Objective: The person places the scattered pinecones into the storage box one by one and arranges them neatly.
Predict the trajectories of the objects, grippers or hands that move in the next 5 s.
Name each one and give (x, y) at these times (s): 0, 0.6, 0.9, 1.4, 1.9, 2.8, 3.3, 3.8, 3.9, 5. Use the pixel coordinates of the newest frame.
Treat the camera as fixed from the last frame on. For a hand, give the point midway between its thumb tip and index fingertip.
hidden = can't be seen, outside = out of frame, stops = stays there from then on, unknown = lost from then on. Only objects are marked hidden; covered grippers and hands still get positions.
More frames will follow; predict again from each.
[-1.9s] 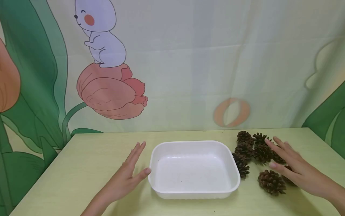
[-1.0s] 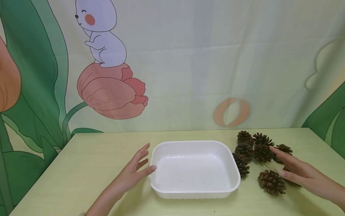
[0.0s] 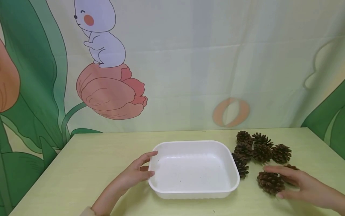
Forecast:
brown pinecone: (270, 182) (269, 183) (268, 181) (264, 175) (253, 171) (220, 162) (204, 164) (190, 169) (187, 169) (168, 181)
right hand: (262, 173) (260, 181) (259, 178) (255, 172) (246, 165) (216, 158) (201, 160) (187, 164) (184, 164) (167, 176)

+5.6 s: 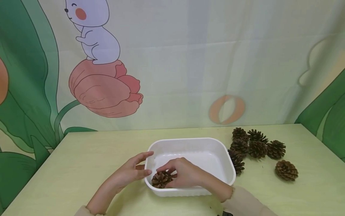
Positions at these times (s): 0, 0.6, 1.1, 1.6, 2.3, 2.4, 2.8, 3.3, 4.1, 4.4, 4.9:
right hand: (162, 174) (161, 173) (176, 167) (196, 160) (225, 151) (232, 148) (260, 141) (271, 150) (272, 160) stops

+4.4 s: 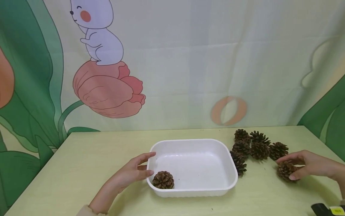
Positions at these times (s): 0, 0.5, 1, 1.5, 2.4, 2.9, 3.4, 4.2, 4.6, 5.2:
brown pinecone: (287, 172) (287, 170) (282, 164) (272, 159) (243, 150) (223, 153) (207, 158) (186, 168) (185, 174) (184, 178)
right hand: (273, 163) (272, 162) (269, 156) (261, 151) (237, 143) (216, 147) (202, 152) (183, 161) (181, 167) (180, 171)

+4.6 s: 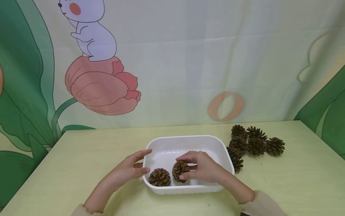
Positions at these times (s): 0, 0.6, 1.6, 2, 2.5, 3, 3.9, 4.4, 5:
brown pinecone: (181, 172) (180, 176) (179, 178) stops
right hand: (177, 164) (177, 169) (176, 170) (176, 169) (184, 162) (204, 150) (230, 143) (230, 147) (227, 149)

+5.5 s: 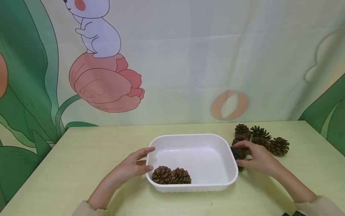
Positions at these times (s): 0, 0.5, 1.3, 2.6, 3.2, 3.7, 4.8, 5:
large dark brown pinecone: (238, 157) (241, 157) (247, 152) (216, 159) (208, 166) (204, 170) (200, 173) (201, 173)
right hand: (229, 150) (234, 149) (242, 143) (212, 150) (205, 156) (201, 161) (196, 167) (196, 167)

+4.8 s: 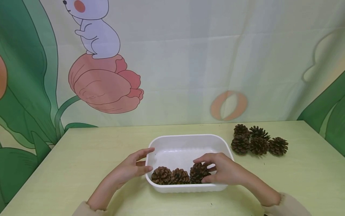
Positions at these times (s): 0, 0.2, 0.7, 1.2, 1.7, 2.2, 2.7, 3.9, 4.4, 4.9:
right hand: (196, 167) (196, 168) (195, 167) (195, 165) (195, 165) (204, 156) (225, 147) (268, 128) (274, 133) (270, 138)

